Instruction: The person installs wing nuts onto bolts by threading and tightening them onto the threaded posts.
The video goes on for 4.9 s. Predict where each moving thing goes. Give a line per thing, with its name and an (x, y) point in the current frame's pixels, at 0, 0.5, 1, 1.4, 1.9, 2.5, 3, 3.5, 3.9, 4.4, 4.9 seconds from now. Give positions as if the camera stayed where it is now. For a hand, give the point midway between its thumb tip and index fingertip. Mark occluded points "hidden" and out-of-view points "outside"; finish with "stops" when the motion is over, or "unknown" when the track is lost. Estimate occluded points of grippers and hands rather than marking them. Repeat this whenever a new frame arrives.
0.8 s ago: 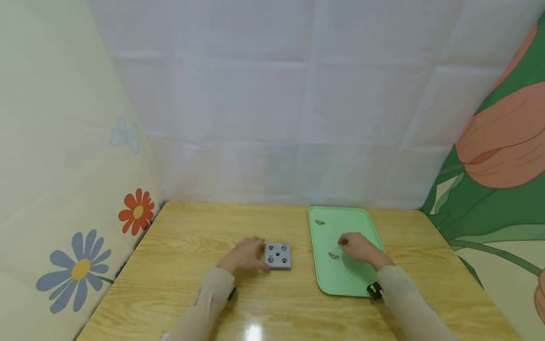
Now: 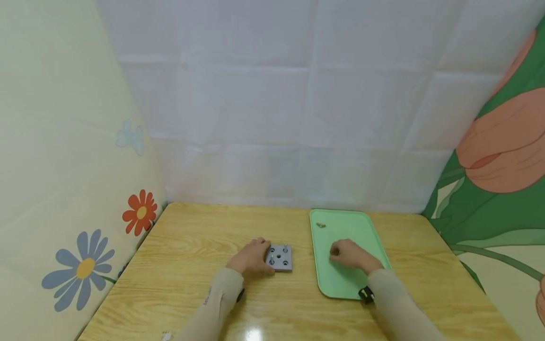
brass wing nut: (331, 257) (329, 257) (332, 255) (333, 257) (332, 255) (318, 244) (302, 241) (296, 240) (291, 241) (285, 243) (284, 242)
right hand: (333, 261) (331, 262) (334, 261) (340, 263) (334, 260) (320, 249) (305, 246) (299, 244) (293, 245) (287, 249) (285, 248)

